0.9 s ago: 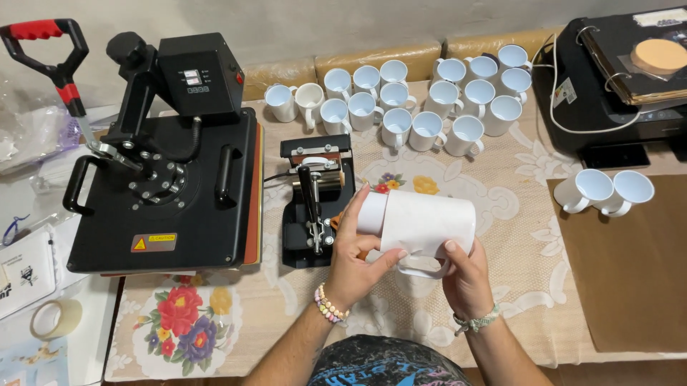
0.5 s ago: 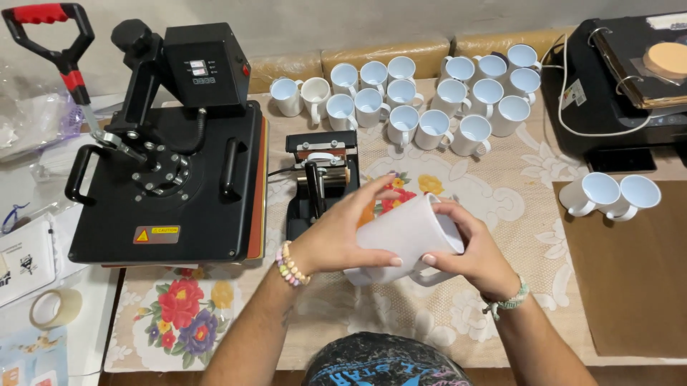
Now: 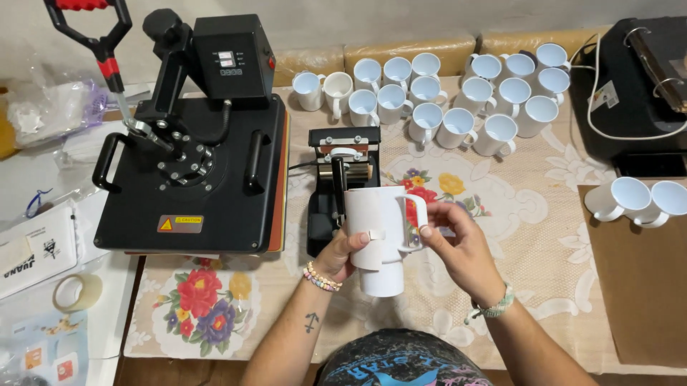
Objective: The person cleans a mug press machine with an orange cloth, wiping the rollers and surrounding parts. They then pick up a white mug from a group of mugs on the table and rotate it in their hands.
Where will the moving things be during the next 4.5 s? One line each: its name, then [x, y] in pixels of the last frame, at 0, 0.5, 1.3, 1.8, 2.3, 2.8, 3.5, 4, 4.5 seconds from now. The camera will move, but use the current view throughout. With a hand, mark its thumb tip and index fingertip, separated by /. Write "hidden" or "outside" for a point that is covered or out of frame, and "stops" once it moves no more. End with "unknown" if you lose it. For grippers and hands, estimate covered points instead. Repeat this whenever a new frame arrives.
tall white paper-wrapped travel mug: [378, 236] [376, 247] [382, 254] [384, 255] [375, 247] [371, 242] [379, 252] [384, 251] [398, 252]
left hand: [379, 237]/[383, 206] [388, 262]/[387, 212] [382, 263]/[382, 211] [387, 251]/[380, 216] [375, 246]/[367, 208] [375, 247]/[360, 207] [380, 243]/[372, 211] [387, 250]/[361, 206] [398, 257]/[392, 235]
right hand: [422, 227]/[422, 209] [427, 244]/[419, 263] [432, 269]/[420, 271] [433, 259]/[421, 263] [409, 263]/[430, 240] [401, 257]/[402, 257] [418, 244]/[456, 202] [392, 257]/[433, 219] [402, 255]/[434, 217]

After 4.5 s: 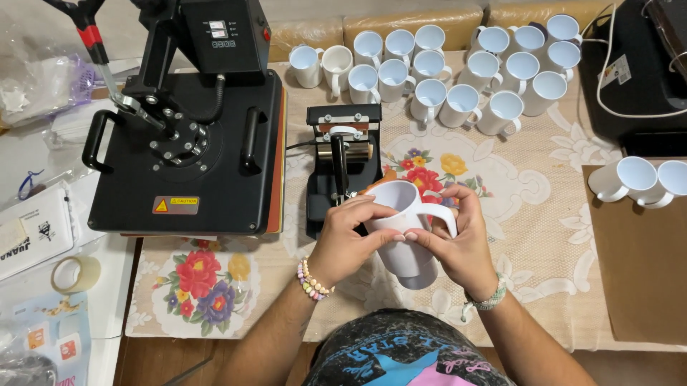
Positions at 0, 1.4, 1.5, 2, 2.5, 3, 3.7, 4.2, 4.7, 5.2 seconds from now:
tall white paper-wrapped travel mug: [403, 232] [415, 241] [406, 237] [394, 235] [399, 233] [396, 232] [387, 226] stops
left hand: [403, 237]/[397, 214] [407, 254]/[405, 185] [410, 244]/[403, 182] [395, 223]/[388, 186] [400, 240]/[391, 184] [406, 240]/[389, 181] [401, 231]/[376, 172] [399, 236]/[371, 177] [399, 239]/[374, 170] [383, 234]/[372, 179]
right hand: [406, 234]/[440, 196] [455, 204]/[449, 190] [448, 209]/[457, 187] [416, 229]/[453, 195] [422, 226]/[460, 189] [420, 228]/[456, 190] [420, 235]/[428, 230] [417, 224]/[427, 220] [438, 219]/[478, 194] [403, 289]/[402, 238]

